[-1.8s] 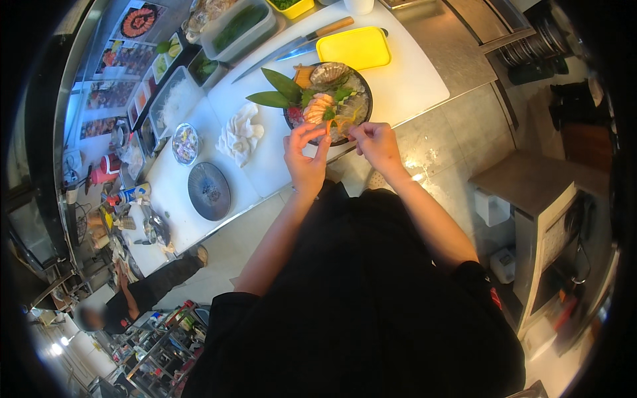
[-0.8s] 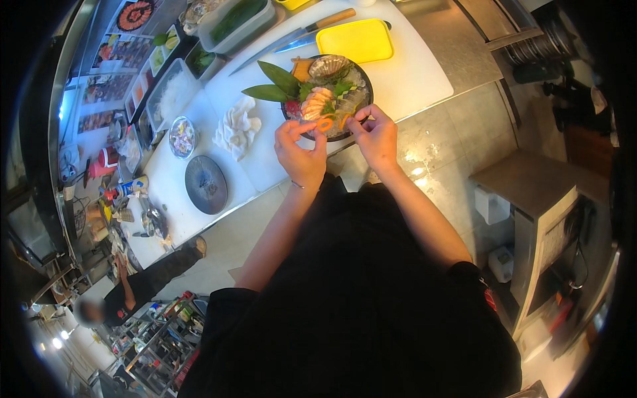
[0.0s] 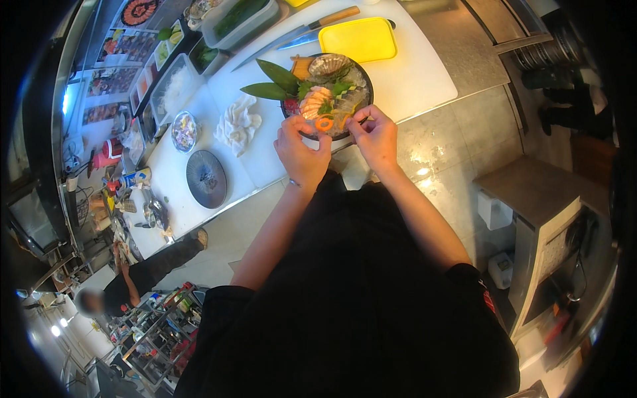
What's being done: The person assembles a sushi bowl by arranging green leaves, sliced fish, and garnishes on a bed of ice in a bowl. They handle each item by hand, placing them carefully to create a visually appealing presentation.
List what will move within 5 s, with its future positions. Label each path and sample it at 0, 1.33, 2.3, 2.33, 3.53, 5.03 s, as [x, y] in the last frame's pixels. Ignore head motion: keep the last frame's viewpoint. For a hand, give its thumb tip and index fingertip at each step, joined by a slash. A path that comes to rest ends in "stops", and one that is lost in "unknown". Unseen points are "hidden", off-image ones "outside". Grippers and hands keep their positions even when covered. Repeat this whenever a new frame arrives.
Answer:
left hand: [320, 133]/[305, 123] [324, 130]/[304, 118] [325, 136]/[305, 120] [324, 135]/[305, 120] [322, 132]/[304, 120] [330, 129]/[322, 124]
right hand: [348, 121]/[355, 123] [346, 124]/[351, 123] [356, 123]/[365, 121] [355, 121]/[364, 120] [358, 119]/[369, 112] [345, 124]/[343, 129]

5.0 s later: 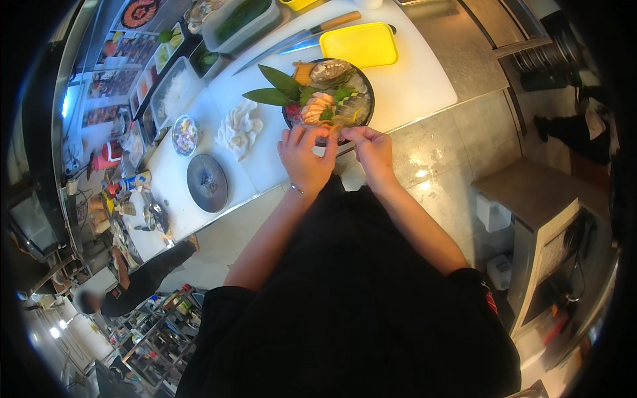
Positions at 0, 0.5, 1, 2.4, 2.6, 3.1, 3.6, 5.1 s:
orange spiral garnish: [332, 129] [331, 131] [325, 128] [331, 86] [327, 92] [330, 90] [331, 90] [321, 95]
left hand: [331, 135]/[324, 130] [322, 133]/[317, 129] [314, 139]/[309, 134] [321, 81]/[319, 76] [317, 88]/[315, 84] [320, 86]/[318, 80] [322, 87]/[321, 77] [306, 128]/[294, 115]
right hand: [347, 130]/[344, 135] [346, 128]/[351, 128] [340, 132]/[346, 128] [335, 118]/[337, 122] [335, 119]/[337, 124] [333, 122]/[337, 125] [329, 125]/[338, 127] [367, 93]/[365, 87]

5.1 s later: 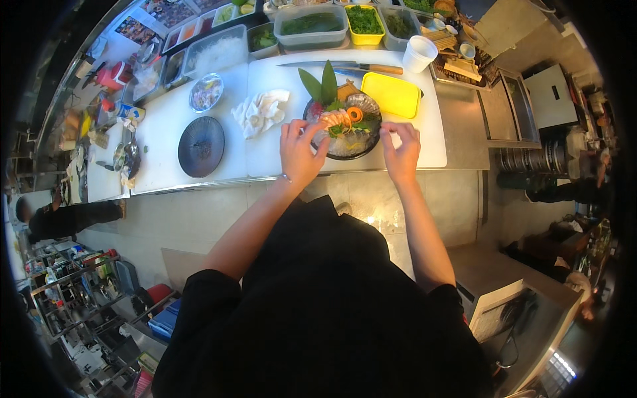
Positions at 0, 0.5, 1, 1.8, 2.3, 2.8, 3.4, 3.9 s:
small steel bowl of edible flowers: [206, 93] [206, 93] [206, 93] [215, 95] [203, 89] [219, 96] stops
clear plastic wrap: [206, 92] [206, 92] [206, 92] [209, 91] [185, 75] [213, 66] [148, 78] hidden
left hand: [323, 137]/[320, 121] [327, 139]/[327, 134] [271, 144]/[269, 136] [206, 99]/[207, 98] [196, 94]/[194, 94] [211, 90]/[214, 86] [147, 72]/[144, 72] [180, 97]/[176, 90]
right hand: [384, 132]/[384, 127] [346, 122]/[351, 121] [404, 134]/[405, 130] [245, 105]/[247, 99] [227, 72]/[225, 79] [248, 67]/[257, 62] [243, 89]/[244, 84] [228, 98]/[232, 98]

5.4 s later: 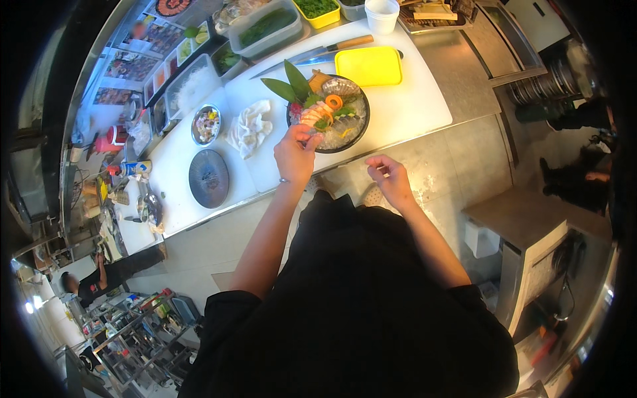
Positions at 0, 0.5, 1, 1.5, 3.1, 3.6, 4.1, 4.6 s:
dark bowl of sashimi on ice: [328, 113] [327, 113] [341, 120] [561, 210] hidden hidden hidden hidden
orange spiral garnish: [333, 102] [333, 102] [353, 111] [573, 227] hidden hidden hidden hidden
small pink flower: [315, 133] [316, 140] [326, 146] [534, 179] hidden hidden hidden hidden
yellow plastic lid: [368, 66] [368, 66] [368, 66] [368, 66] [368, 66] [406, 69] [362, 52] [308, 61]
left hand: [319, 136]/[307, 131] [289, 171]/[282, 166] [300, 193]/[299, 187] [337, 183]/[337, 174] [399, 235]/[400, 219] [227, 207]/[236, 203] [215, 201]/[223, 200] [295, 88]/[304, 92]
right hand: [369, 169]/[367, 163] [363, 112]/[356, 107] [381, 130]/[373, 121] [539, 234]/[533, 222] [518, 230]/[520, 208] [408, 73]/[424, 71] [397, 60]/[399, 65] [349, 56]/[345, 53]

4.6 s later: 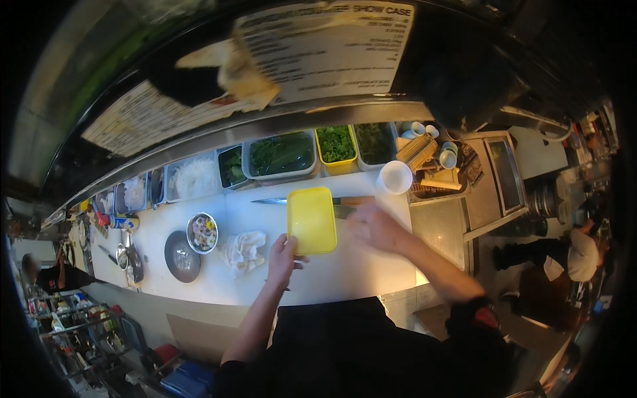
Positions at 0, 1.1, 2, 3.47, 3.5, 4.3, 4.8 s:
white wiping cloth: [244, 252] [245, 248] [253, 190] [284, 264] [282, 263] [161, 250] [162, 270]
black-handled knife: hidden [303, 203] [368, 266] [336, 214] stops
left hand: [293, 237]/[300, 238] [257, 258]/[252, 244] [260, 205]/[245, 188] [245, 276]/[235, 270] [223, 278]/[218, 276] [153, 286]/[154, 285] [148, 275]/[148, 276]
right hand: [349, 227]/[346, 218] [357, 208]/[351, 200] [392, 303]/[394, 297] [316, 250]/[311, 232] [302, 258]/[297, 240] [164, 250]/[157, 245] [165, 262]/[162, 261]

